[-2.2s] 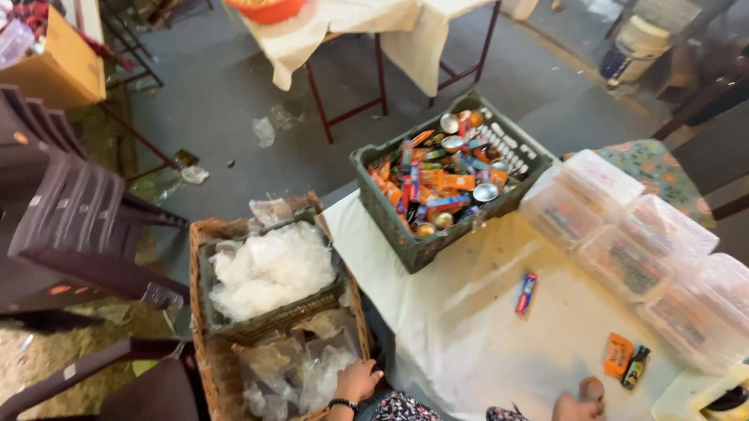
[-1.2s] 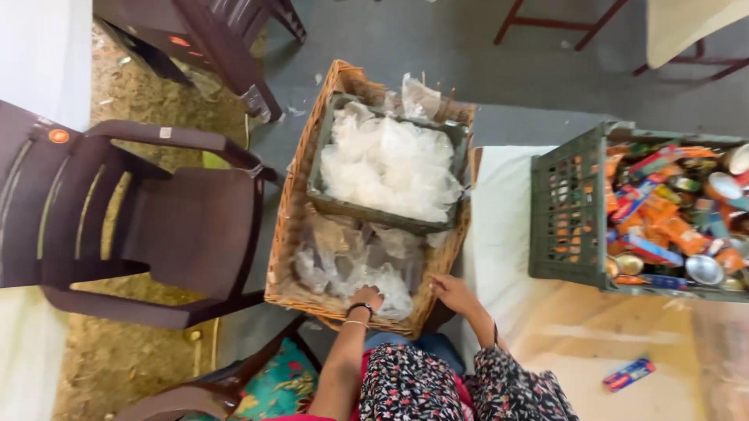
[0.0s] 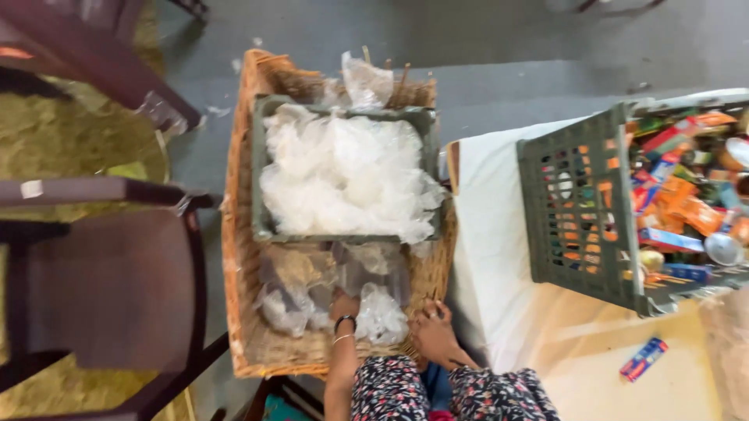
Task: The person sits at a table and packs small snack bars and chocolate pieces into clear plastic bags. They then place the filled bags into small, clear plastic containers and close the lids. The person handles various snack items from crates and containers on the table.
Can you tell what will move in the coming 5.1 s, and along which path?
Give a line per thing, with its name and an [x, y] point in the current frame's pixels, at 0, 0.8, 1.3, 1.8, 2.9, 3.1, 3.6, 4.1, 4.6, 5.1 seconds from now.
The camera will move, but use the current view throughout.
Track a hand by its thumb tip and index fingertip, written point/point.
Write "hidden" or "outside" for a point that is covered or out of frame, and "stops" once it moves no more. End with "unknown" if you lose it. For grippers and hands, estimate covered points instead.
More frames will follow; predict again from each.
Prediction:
clear plastic container with hinged lid: [372, 281] [369, 301] [393, 295] [520, 405] [696, 290] [710, 328] [708, 334] stops
left hand: [360, 293]/[337, 285] [347, 303]/[342, 281] [363, 282]/[362, 280] [485, 406]/[495, 385] [698, 330]/[690, 309] [689, 346]/[723, 327] outside outside outside outside
right hand: [413, 337]/[411, 322] [399, 319]/[406, 282] [409, 326]/[424, 298] outside/[538, 417] outside outside outside outside outside outside

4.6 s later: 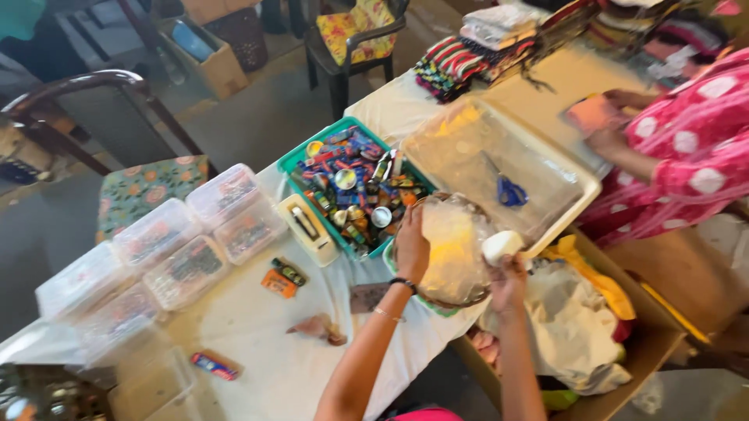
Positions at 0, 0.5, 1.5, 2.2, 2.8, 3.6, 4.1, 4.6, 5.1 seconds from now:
small clear plastic bag: [442, 222] [442, 210] [310, 293] [288, 338] [259, 364] [257, 362] [272, 338] [272, 336] [262, 351]
small white cylindrical object: [502, 247] [487, 240] [453, 262] [471, 249] stops
left hand: [422, 231]/[427, 204] [408, 222]/[415, 205] [292, 302]/[292, 297] [276, 348]/[252, 347] [234, 360]/[232, 356] [218, 361]/[222, 359] [261, 362]/[260, 357] [244, 358]/[244, 359] [240, 363]/[237, 363]
right hand: [510, 255]/[508, 242] [487, 246]/[494, 228] [431, 265]/[436, 248] [293, 326]/[302, 326] [271, 349]/[276, 342] [280, 318]/[280, 317] [282, 320]/[287, 317] [289, 314]/[296, 312] [270, 319]/[271, 312]

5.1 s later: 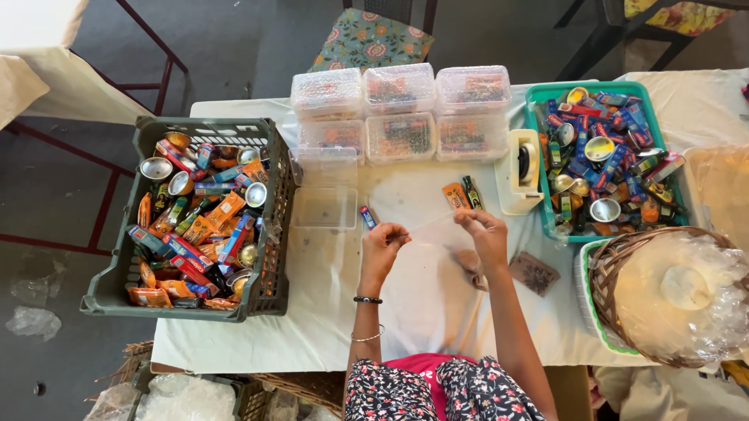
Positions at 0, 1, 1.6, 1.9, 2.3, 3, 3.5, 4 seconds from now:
small clear plastic bag: [431, 240] [429, 251] [428, 217] [429, 213] [422, 215] [409, 220] [414, 222] [413, 212]
black and green snack bar: [472, 194] [472, 194] [472, 194] [471, 192] [477, 223] [439, 245] [417, 223] [407, 211]
left hand: [407, 237]/[404, 234] [407, 230]/[406, 233] [430, 237]/[419, 221] [426, 250]/[424, 227] [421, 242]/[418, 245] [420, 242]/[418, 240] [425, 246]/[423, 243] [427, 250]/[421, 237]
right hand: [455, 219]/[456, 213] [453, 229]/[452, 230] [452, 218]/[454, 217] [473, 200]/[484, 182] [474, 222]/[485, 214] [455, 250]/[454, 246] [433, 242]/[435, 238] [472, 211]/[482, 205]

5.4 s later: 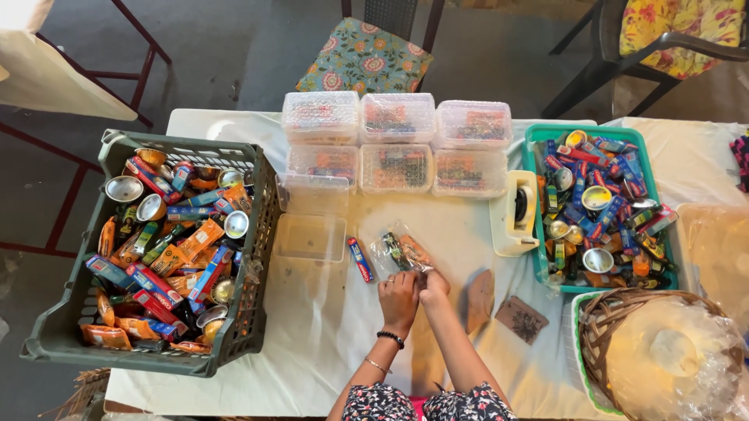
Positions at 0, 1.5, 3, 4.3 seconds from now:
small clear plastic bag: [401, 251] [393, 243] [390, 262] [408, 241]
orange snack packet: [414, 251] [399, 235] [397, 249] [405, 231]
blue and red snack bar: [360, 260] [360, 260] [425, 290] [405, 253]
left hand: [417, 280]/[414, 275] [396, 287]/[396, 277] [401, 306]/[399, 288] [406, 278]/[410, 263]
right hand: [423, 264]/[425, 262] [405, 267]/[411, 259] [444, 297]/[446, 293] [449, 251]/[449, 251]

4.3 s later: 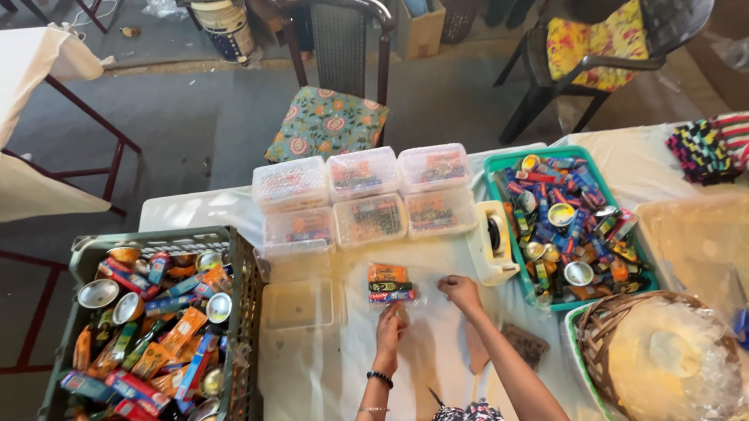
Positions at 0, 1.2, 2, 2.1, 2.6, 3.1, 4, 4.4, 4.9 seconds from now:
clear plastic container with hinged lid: [298, 292] [298, 292] [399, 307] [399, 310] [391, 317] [398, 304] [394, 309] stops
small clear plastic bag: [392, 284] [450, 269] stops
black and green snack bar: [391, 287] [449, 264] stops
orange snack packet: [387, 274] [462, 260] stops
blue and red snack bar: [392, 296] [440, 266] stops
brown wiping cloth: [474, 345] [479, 328] [487, 335] [472, 334] [416, 312] [391, 328] [402, 345] [408, 309] [363, 306]
left hand: [398, 319]/[399, 303] [364, 303]/[343, 282] [405, 359]/[400, 345] [404, 363]/[389, 337] [407, 370]/[368, 321] [401, 359]/[369, 315] [409, 363]/[371, 317] [408, 367]/[370, 319] [411, 367]/[377, 328]
right hand: [435, 283]/[436, 283] [472, 333]/[483, 310] [487, 330]/[481, 318] [468, 327]/[464, 309] [417, 318]/[409, 308] [389, 336]/[384, 330] [414, 350]/[413, 352] [413, 312]/[411, 311] [366, 331]/[353, 309]

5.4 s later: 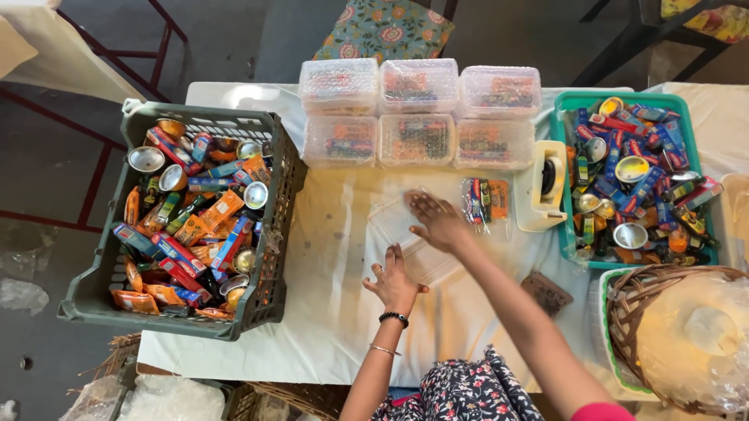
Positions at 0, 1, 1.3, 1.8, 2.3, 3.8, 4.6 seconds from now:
clear plastic container with hinged lid: [414, 240] [421, 236] [425, 236] [422, 239] [418, 243] [434, 249] [432, 249]
brown wiping cloth: [419, 202] [442, 245] [418, 267] [447, 227] [475, 270] [413, 254] [432, 253]
left hand: [428, 293]/[395, 246] [427, 295]/[396, 247] [425, 292]/[398, 245] [425, 297]/[395, 246] [429, 297]/[397, 248] [413, 287]/[392, 250] [416, 284]/[392, 250]
right hand: [411, 230]/[413, 205] [425, 258]/[432, 241] [426, 282]/[419, 280] [460, 238]/[462, 238] [474, 278]/[461, 266] [407, 295]/[400, 266] [414, 283]/[421, 252]

